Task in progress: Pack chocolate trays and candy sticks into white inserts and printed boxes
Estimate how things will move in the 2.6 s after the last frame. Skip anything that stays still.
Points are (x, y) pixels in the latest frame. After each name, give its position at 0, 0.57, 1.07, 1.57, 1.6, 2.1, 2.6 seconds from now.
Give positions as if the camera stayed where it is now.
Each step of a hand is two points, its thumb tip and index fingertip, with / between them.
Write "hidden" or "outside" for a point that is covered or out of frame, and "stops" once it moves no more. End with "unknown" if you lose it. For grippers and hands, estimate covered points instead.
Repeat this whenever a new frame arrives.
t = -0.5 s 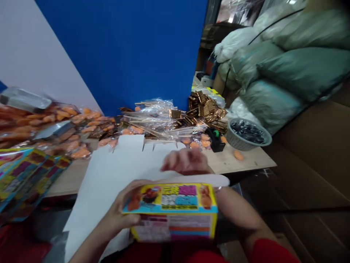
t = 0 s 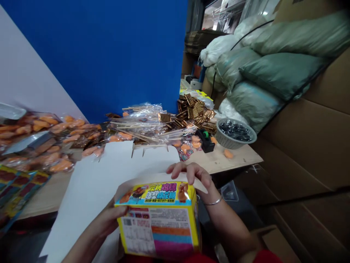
yellow printed candy box: (159, 218) (153, 216) (144, 181) (152, 175) (153, 175) (155, 172) (155, 167)
left hand: (127, 212)/(139, 208) (122, 204)/(133, 187) (119, 184)/(121, 178) (134, 186)/(142, 170) (137, 183)/(145, 168) (142, 178)/(146, 165) (145, 176)/(147, 160)
right hand: (208, 188)/(191, 185) (183, 200)/(183, 189) (167, 169)/(163, 165) (170, 180)/(163, 174) (170, 180)/(164, 174) (209, 139)/(212, 143) (213, 147)/(214, 152)

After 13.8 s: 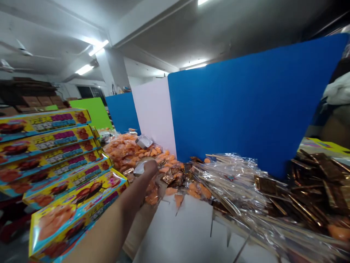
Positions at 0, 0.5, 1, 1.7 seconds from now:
silver foil tray: (143, 167) (151, 147) outside outside
left hand: (160, 164)/(157, 164) (161, 146)/(159, 146) outside outside

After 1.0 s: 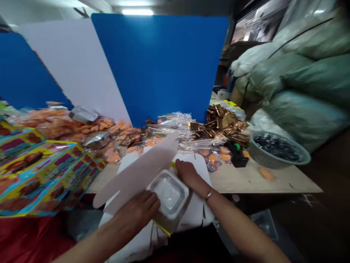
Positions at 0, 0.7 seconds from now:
silver foil tray: (168, 194) (166, 204)
left hand: (152, 214)/(157, 219) (173, 200)/(179, 180)
right hand: (178, 169)/(177, 166) (215, 174)/(215, 173)

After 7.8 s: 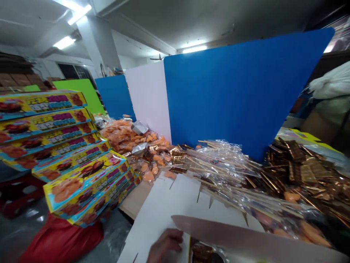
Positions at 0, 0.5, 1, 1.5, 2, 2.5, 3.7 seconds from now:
silver foil tray: (208, 254) outside outside outside outside hidden outside
gold foil chocolate packet: (203, 254) outside outside outside outside hidden outside
wooden sticks in clear wrapper: hidden hidden (139, 196) outside outside hidden outside
wrapped orange candy: hidden hidden hidden hidden outside (292, 240) hidden

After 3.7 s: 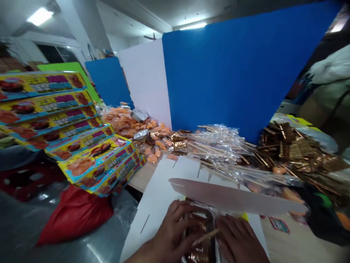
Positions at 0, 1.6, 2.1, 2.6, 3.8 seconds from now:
yellow printed box with white interior: (219, 226) hidden hidden (225, 237) (226, 246)
silver foil tray: (200, 235) (198, 222) (198, 222) (198, 222) (194, 234)
wooden sticks in clear wrapper: (205, 237) hidden hidden (222, 238) (221, 228)
wrapped orange candy: hidden hidden (163, 135) outside (233, 246)
left hand: (196, 240)/(204, 228) (165, 145)/(161, 145) (167, 139)/(166, 140) outside (199, 232)/(206, 227)

